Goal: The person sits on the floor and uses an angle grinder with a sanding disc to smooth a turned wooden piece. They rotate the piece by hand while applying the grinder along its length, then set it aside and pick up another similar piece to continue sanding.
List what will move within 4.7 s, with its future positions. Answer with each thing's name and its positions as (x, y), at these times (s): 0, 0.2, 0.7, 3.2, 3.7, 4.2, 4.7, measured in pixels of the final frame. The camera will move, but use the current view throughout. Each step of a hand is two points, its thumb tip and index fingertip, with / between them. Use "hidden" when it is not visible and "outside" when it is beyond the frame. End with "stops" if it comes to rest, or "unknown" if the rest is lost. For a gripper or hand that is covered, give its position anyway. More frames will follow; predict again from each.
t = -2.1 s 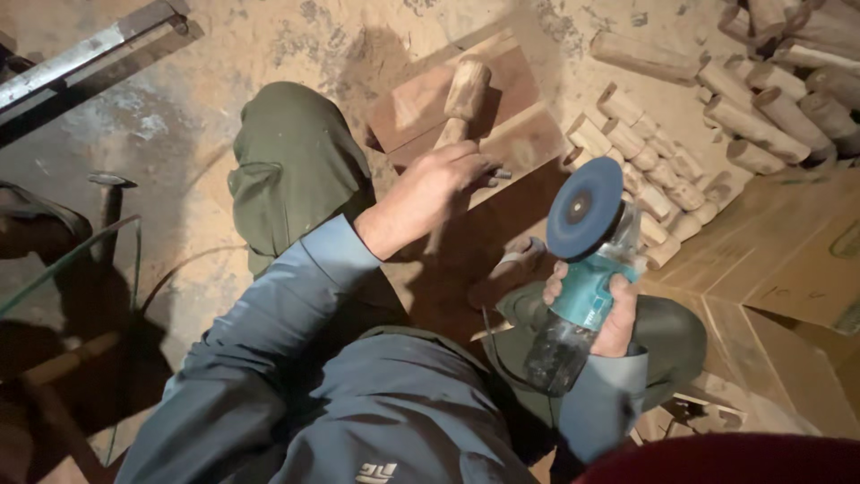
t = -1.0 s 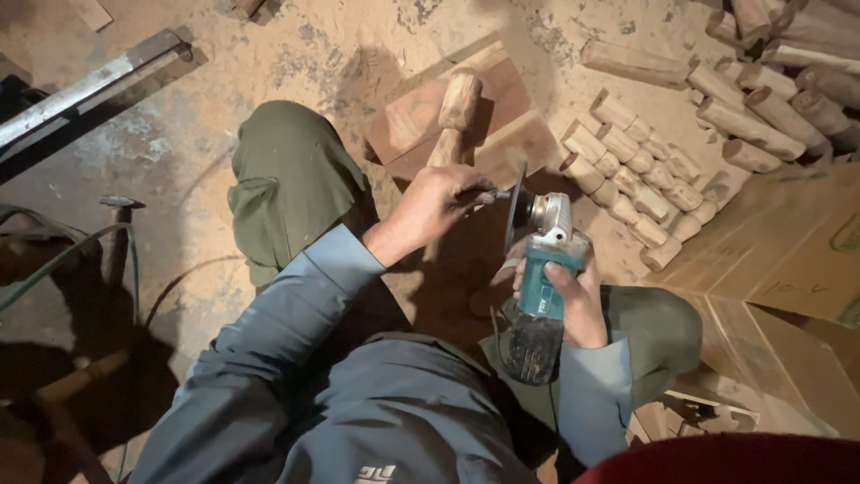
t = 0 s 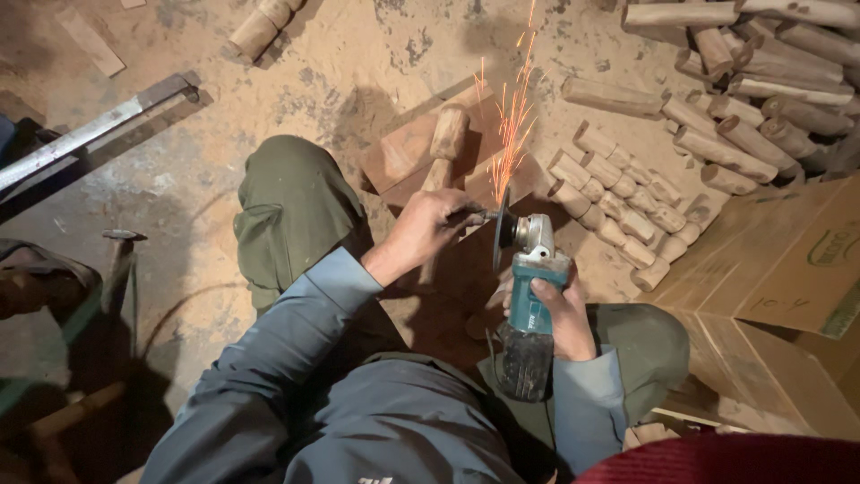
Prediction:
teal angle grinder with sanding disc: (533, 289) (533, 289) (534, 289) (576, 273) (547, 257) (497, 174) (496, 177)
turned wooden leg: (438, 177) (438, 177) (438, 177) (438, 177) (429, 172) (415, 183) (415, 170)
left hand: (475, 220)/(474, 208) (475, 220)/(473, 209) (478, 219)/(478, 209) outside (437, 257)/(400, 217) (396, 282)/(371, 223) (395, 273)/(376, 218)
right hand: (534, 282)/(524, 263) (533, 280)/(523, 262) (536, 281)/(524, 262) (609, 256)/(567, 252) (549, 244)/(556, 227) (475, 183)/(507, 142) (476, 187)/(508, 150)

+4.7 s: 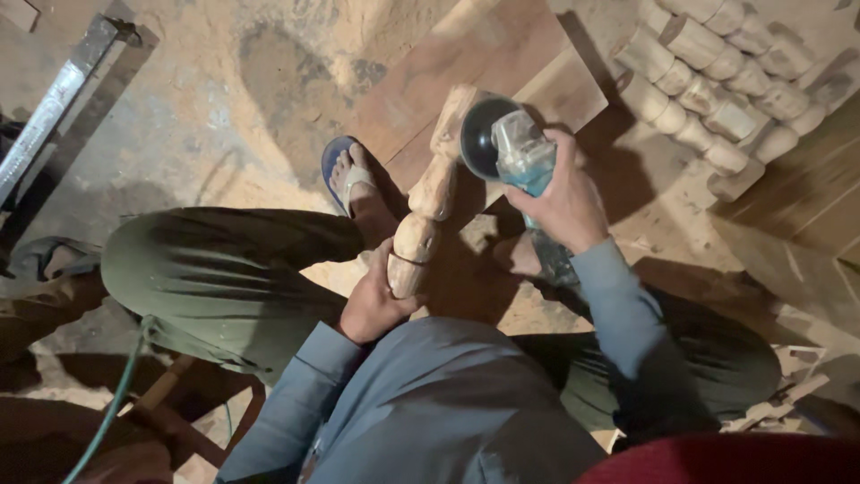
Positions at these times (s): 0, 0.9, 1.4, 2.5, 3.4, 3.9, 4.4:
teal angle grinder with sanding disc: (533, 175) (536, 128) (554, 148) (563, 135) (546, 157) (534, 121) (548, 147)
turned wooden leg: (430, 198) (438, 189) (437, 179) (440, 172) (432, 172) (435, 179) (432, 171)
left hand: (424, 299)/(396, 234) (424, 292)/(397, 229) (420, 286)/(409, 230) (424, 280)/(416, 230) (411, 278)/(410, 236) (421, 284)/(402, 226) (412, 274)/(411, 233)
right hand: (508, 191)/(549, 132) (513, 147)/(556, 79) (533, 151)/(577, 104) (535, 139)/(582, 83) (524, 164)/(563, 113) (510, 139)/(552, 69) (525, 153)/(566, 103)

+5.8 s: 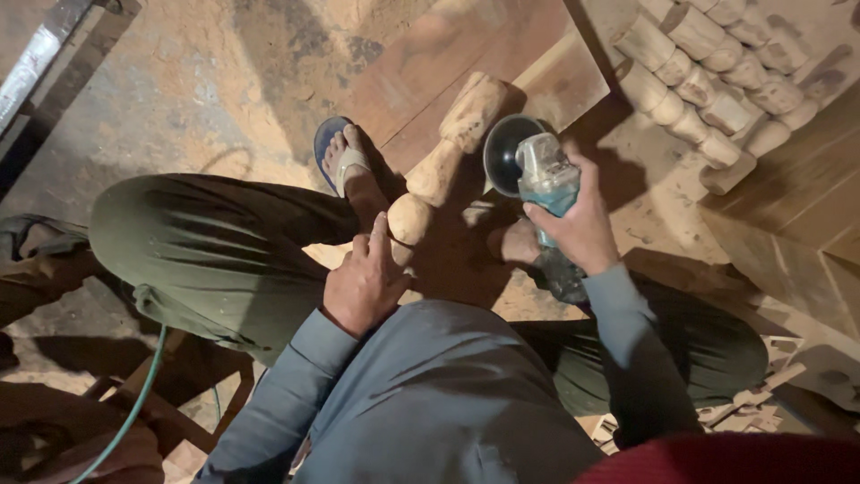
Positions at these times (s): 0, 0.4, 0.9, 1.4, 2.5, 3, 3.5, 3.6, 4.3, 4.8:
teal angle grinder with sanding disc: (551, 198) (532, 156) (534, 191) (516, 172) (530, 190) (522, 170) (531, 211) (537, 217) (475, 201) (462, 202)
turned wooden leg: (430, 181) (428, 184) (427, 182) (423, 191) (417, 202) (415, 215) (402, 217) (389, 229) (362, 262) (360, 265)
left hand: (409, 280)/(380, 213) (411, 282)/(381, 212) (408, 285)/(386, 221) (410, 288)/(390, 226) (401, 295)/(394, 242) (403, 302)/(388, 243) (389, 301)/(373, 237) (377, 325)/(355, 254) (364, 357)/(341, 292) (358, 356)/(337, 291)
right hand: (526, 206)/(568, 149) (510, 173)/(547, 104) (514, 198)/(550, 148) (498, 192)/(535, 127) (510, 202)/(545, 146) (502, 178)/(533, 117) (504, 203)/(539, 160) (514, 217)/(552, 176) (452, 216)/(490, 154) (443, 218)/(477, 158)

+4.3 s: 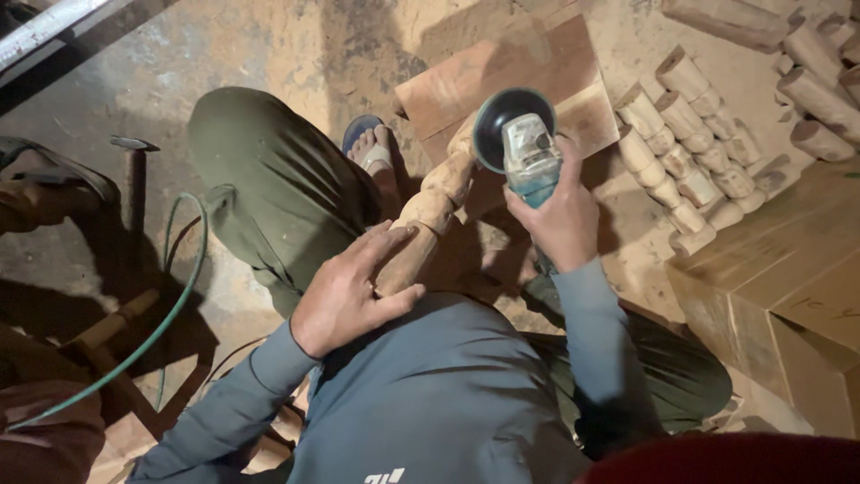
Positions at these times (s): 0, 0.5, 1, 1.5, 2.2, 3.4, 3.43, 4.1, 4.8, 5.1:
teal angle grinder with sanding disc: (533, 177) (519, 178) (523, 208) (515, 186) (541, 180) (550, 185) (550, 186) (543, 185) (537, 198) (543, 211)
turned wooden leg: (437, 199) (435, 200) (427, 203) (424, 209) (417, 209) (425, 200) (425, 201) (460, 197) stops
left hand: (418, 293)/(406, 227) (417, 289)/(402, 225) (394, 279)/(386, 227) (393, 296)/(384, 238) (361, 298)/(366, 236) (373, 281)/(373, 229) (377, 281)/(374, 228) (448, 292)/(431, 230) (442, 290)/(422, 227) (429, 279)/(414, 227)
right hand: (507, 190)/(559, 134) (494, 193)/(544, 137) (498, 216)/(552, 176) (489, 202)/(540, 148) (520, 176)/(554, 135) (527, 189)/(576, 148) (526, 191)/(577, 149) (516, 202)/(577, 151) (510, 210)/(569, 166) (513, 216)/(577, 183)

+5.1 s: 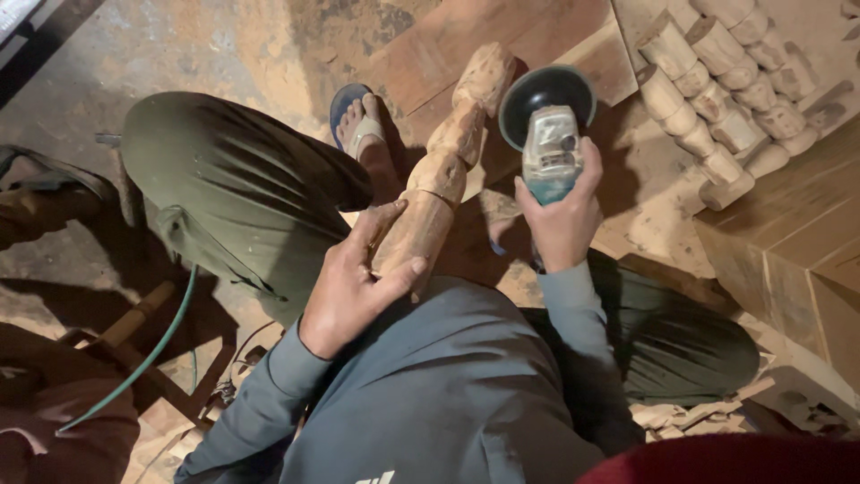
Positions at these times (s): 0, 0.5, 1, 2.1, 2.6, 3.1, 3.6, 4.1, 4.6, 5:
teal angle grinder with sanding disc: (551, 172) (544, 158) (558, 162) (555, 125) (564, 183) (552, 202) (543, 178) (548, 201) (558, 202) (551, 181)
turned wooden leg: (443, 168) (445, 167) (440, 165) (451, 148) (454, 141) (463, 144) stops
left hand: (420, 266)/(401, 206) (421, 267)/(401, 206) (405, 271)/(378, 198) (422, 255)/(397, 192) (423, 253)/(411, 194) (438, 258)/(420, 192) (435, 262)/(417, 196) (440, 263)/(430, 195) (442, 259)/(417, 184) (437, 259)/(413, 187)
right hand: (517, 179)/(589, 137) (512, 171)/(579, 123) (538, 165)/(584, 120) (531, 145)/(576, 82) (549, 178)/(585, 141) (530, 221)/(569, 156) (528, 204)/(556, 130) (533, 217)/(566, 158) (540, 219)/(576, 157) (530, 204)/(567, 134)

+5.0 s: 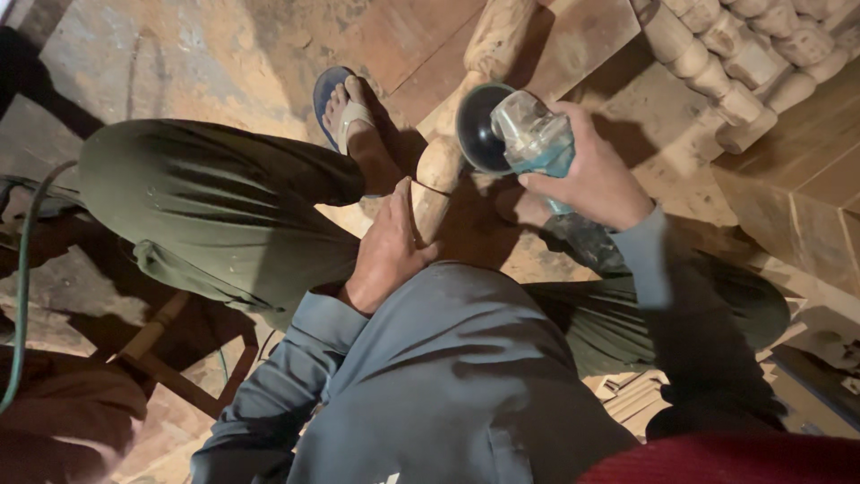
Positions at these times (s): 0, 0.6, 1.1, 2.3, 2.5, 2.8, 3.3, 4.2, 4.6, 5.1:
teal angle grinder with sanding disc: (544, 155) (553, 171) (559, 173) (547, 174) (551, 179) (544, 175) (536, 155) (554, 166) (536, 154) (549, 173)
turned wooden leg: (453, 130) (457, 129) (460, 129) (460, 125) (460, 125) (457, 127) (460, 122) (461, 117) (459, 117) (465, 112)
left hand: (437, 247)/(403, 177) (444, 249)/(413, 177) (448, 251)/(419, 176) (450, 250)/(427, 174) (447, 249)/(425, 175) (445, 246)/(421, 174) (452, 239)/(431, 168) (450, 237)/(433, 170) (452, 237)/(435, 167) (454, 238)/(446, 171)
right hand: (524, 182)/(556, 103) (535, 186)/(564, 122) (543, 190)/(575, 129) (529, 186)/(561, 131) (536, 186)/(565, 136) (525, 191)/(556, 130) (517, 176)/(550, 107) (538, 179)/(564, 126) (520, 171)/(551, 106) (541, 178)/(557, 136)

